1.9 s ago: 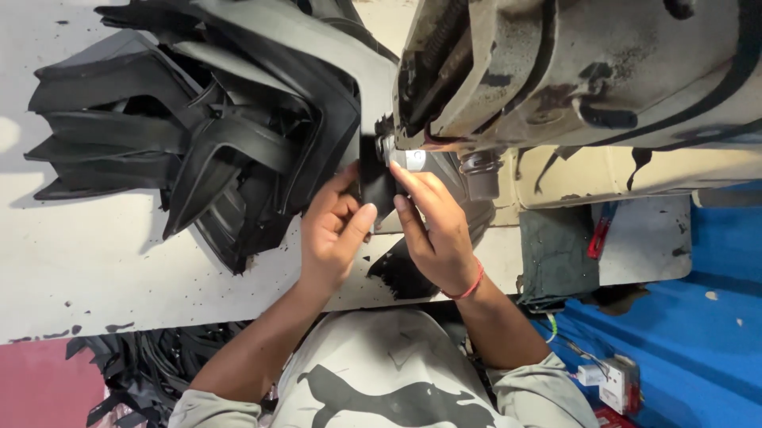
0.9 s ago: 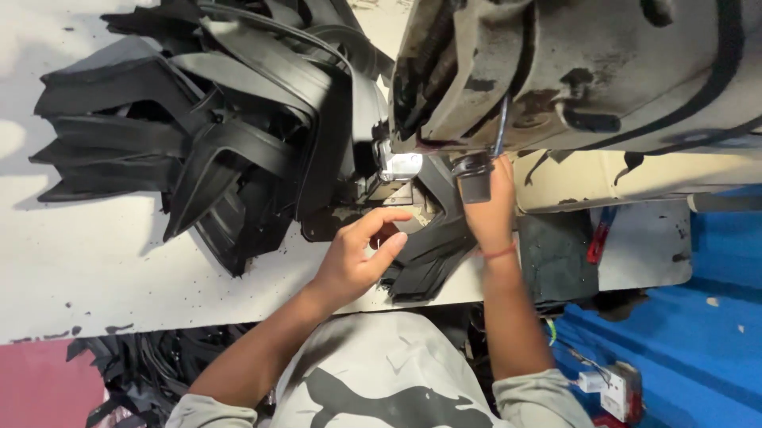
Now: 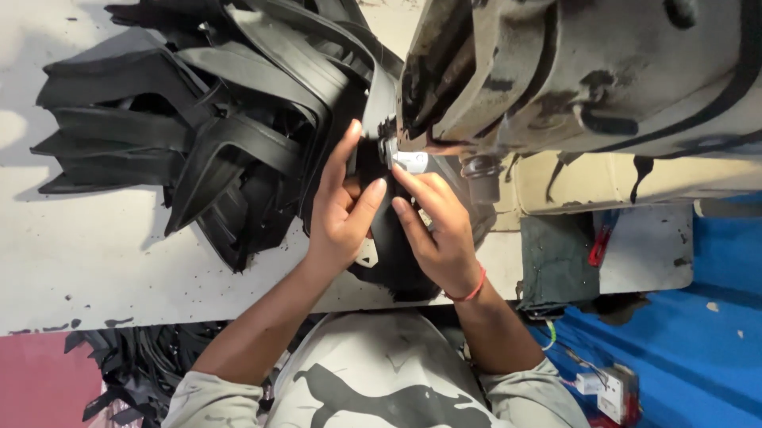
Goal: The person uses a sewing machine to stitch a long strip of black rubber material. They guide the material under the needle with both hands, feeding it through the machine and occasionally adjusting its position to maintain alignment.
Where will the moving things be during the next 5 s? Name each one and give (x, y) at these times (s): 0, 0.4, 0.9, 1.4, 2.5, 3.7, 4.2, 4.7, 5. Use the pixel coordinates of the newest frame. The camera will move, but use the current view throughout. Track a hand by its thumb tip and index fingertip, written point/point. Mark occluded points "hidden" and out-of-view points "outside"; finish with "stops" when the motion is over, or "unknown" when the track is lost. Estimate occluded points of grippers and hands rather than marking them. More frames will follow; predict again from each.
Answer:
black rubber strip: (399, 262) (391, 247) (379, 201) (377, 163) (369, 138) (351, 82) stops
black rubber strip: hidden hidden hidden hidden hidden (441, 227) (453, 223) (394, 259) (392, 264)
left hand: (377, 186)/(351, 127) (374, 245)/(360, 194) (360, 214)/(362, 158) (353, 155)/(361, 114) (374, 220)/(362, 183) (398, 286)/(402, 239) (272, 256)/(276, 240) (376, 217)/(354, 160) (367, 199)/(348, 148)
right hand: (396, 202)/(395, 168) (400, 199)/(398, 166) (399, 201)/(397, 167) (402, 194)/(395, 162) (397, 204)/(396, 171) (432, 189)/(443, 162) (467, 205)/(480, 196) (402, 222)/(403, 191) (392, 210)/(391, 175)

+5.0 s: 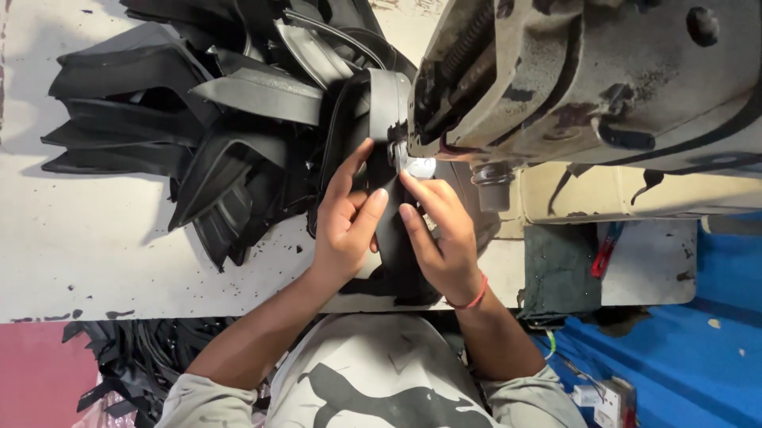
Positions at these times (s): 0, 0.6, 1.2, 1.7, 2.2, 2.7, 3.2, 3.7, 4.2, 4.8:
black rubber strip: (402, 262) (401, 246) (388, 192) (379, 151) (379, 162) (388, 127) (369, 67) (329, 36) stops
black rubber strip: hidden hidden hidden hidden hidden hidden (458, 231) (432, 230) (402, 260) (395, 242)
left hand: (379, 197)/(362, 146) (379, 243)/(372, 194) (374, 198)/(374, 145) (373, 163)/(375, 129) (393, 194)/(381, 160) (390, 246)/(377, 203) (386, 207)/(377, 165) (401, 217)/(388, 166) (380, 188)/(379, 164) (375, 236)/(370, 190)
right hand: (404, 209)/(405, 173) (412, 199)/(409, 167) (409, 200)/(409, 167) (407, 198)/(410, 163) (412, 199)/(409, 165) (413, 203)/(409, 169) (450, 179)/(466, 173) (422, 238)/(435, 223) (410, 203)/(408, 171) (410, 197)/(407, 164)

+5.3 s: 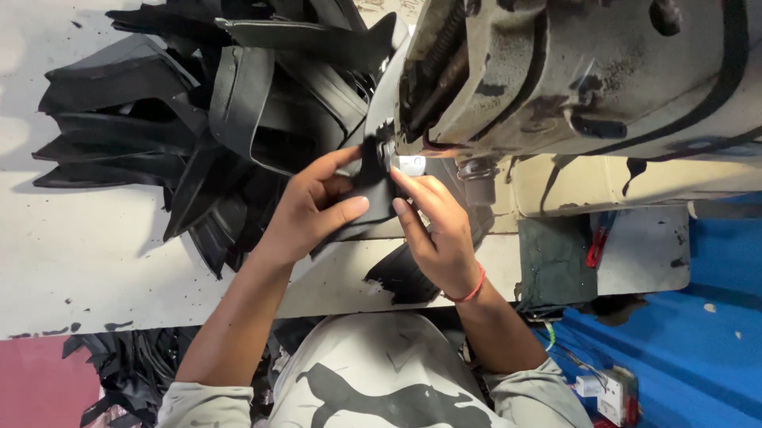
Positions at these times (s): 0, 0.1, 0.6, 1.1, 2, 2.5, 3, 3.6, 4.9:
black rubber strip: (375, 196) (375, 187) (359, 149) (364, 158) (367, 162) (365, 165) (359, 121) (349, 97) (324, 109)
left hand: (363, 206)/(362, 151) (362, 194)/(361, 140) (363, 170)/(354, 131) (375, 180)/(365, 152) (373, 185)/(374, 163) (366, 199)/(364, 181) (374, 232)/(365, 201) (354, 170)/(358, 134) (373, 191)/(359, 142)
right hand: (396, 202)/(393, 169) (396, 202)/(394, 169) (398, 201)/(397, 164) (435, 201)/(435, 172) (436, 218)/(441, 184) (391, 212)/(391, 172) (396, 203)/(393, 173) (385, 219)/(391, 177) (398, 208)/(396, 175)

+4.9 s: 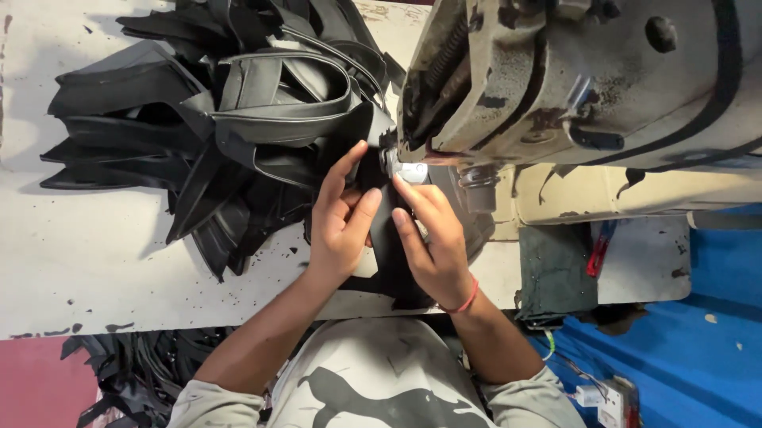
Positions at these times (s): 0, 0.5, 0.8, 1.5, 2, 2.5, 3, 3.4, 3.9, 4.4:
black rubber strip: (393, 262) (386, 251) (379, 232) (375, 163) (369, 163) (372, 146) (380, 92) (393, 41) (351, 62) (351, 62)
black rubber strip: hidden hidden hidden hidden hidden hidden hidden (447, 232) (403, 234) (399, 262)
left hand: (375, 194)/(361, 146) (368, 242)/(360, 198) (365, 247)/(363, 190) (357, 161)/(360, 121) (374, 192)/(352, 156) (379, 242)/(364, 203) (377, 232)/(366, 192) (372, 191)/(363, 152) (394, 224)/(382, 176) (375, 183)/(356, 130)
right hand: (400, 211)/(398, 179) (399, 208)/(396, 171) (399, 201)/(395, 167) (396, 202)/(395, 169) (395, 206)/(396, 168) (399, 211)/(399, 174) (399, 226)/(402, 185) (442, 204)/(451, 174) (398, 250)/(412, 230) (397, 204)/(394, 171)

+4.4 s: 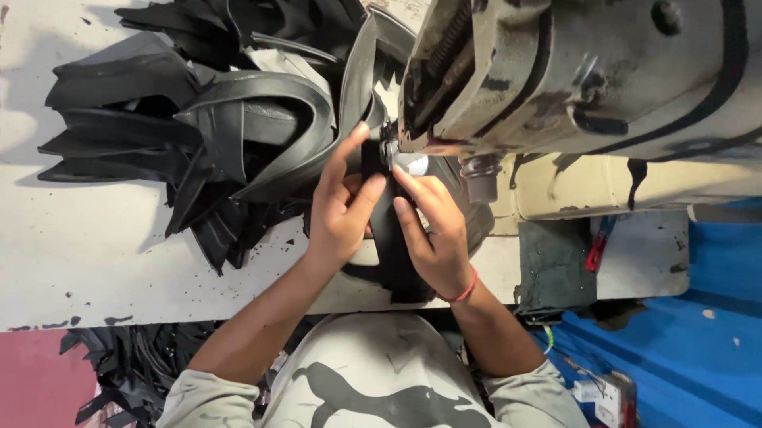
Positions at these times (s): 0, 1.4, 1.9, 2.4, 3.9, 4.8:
black rubber strip: (399, 262) (368, 160) (368, 159) (374, 130) (351, 54) (351, 54)
black rubber strip: hidden hidden hidden hidden (453, 221) (396, 265)
large heap of black rubber strips: (214, 122) (214, 122) (214, 122) (214, 122) (224, 116) (178, 94)
left hand: (376, 182)/(358, 130) (359, 167)/(363, 128) (370, 191)/(361, 169) (377, 253)/(360, 209) (329, 195)/(337, 152) (378, 209)/(365, 158)
right hand: (398, 203)/(396, 171) (395, 208)/(396, 174) (394, 208)/(395, 168) (399, 204)/(397, 169) (447, 182)/(461, 170) (397, 218)/(397, 188)

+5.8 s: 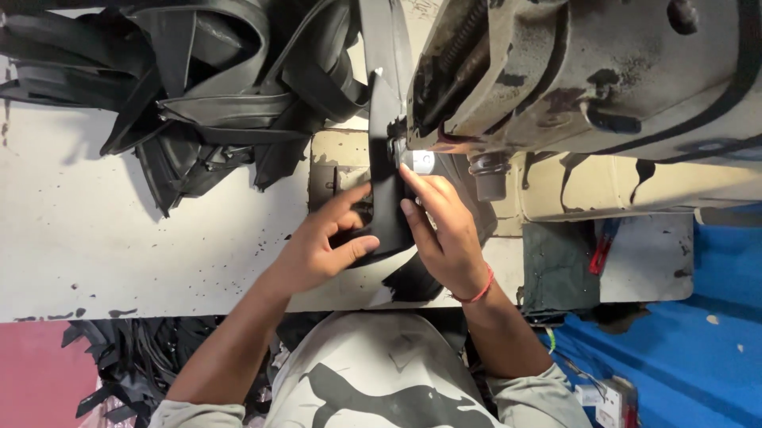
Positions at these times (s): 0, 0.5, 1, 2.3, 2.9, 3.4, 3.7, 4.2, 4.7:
black rubber strip: (391, 232) (382, 183) (372, 152) (382, 114) (374, 113) hidden hidden hidden hidden
black rubber strip: hidden hidden hidden (448, 231) (409, 233) (398, 260) (394, 241) (385, 213) (378, 164)
left hand: (370, 242)/(366, 186) (367, 189)/(373, 139) (376, 187)/(368, 148) (374, 192)/(367, 151) (401, 219)/(397, 185) (380, 189)/(366, 133) (371, 196)/(356, 152) (368, 219)/(368, 162) (364, 160)/(364, 112)
right hand: (405, 203)/(402, 166) (404, 204)/(404, 169) (405, 204)/(404, 168) (433, 198)/(441, 164) (403, 242)/(406, 232) (405, 206)/(405, 171) (403, 206)/(403, 167) stops

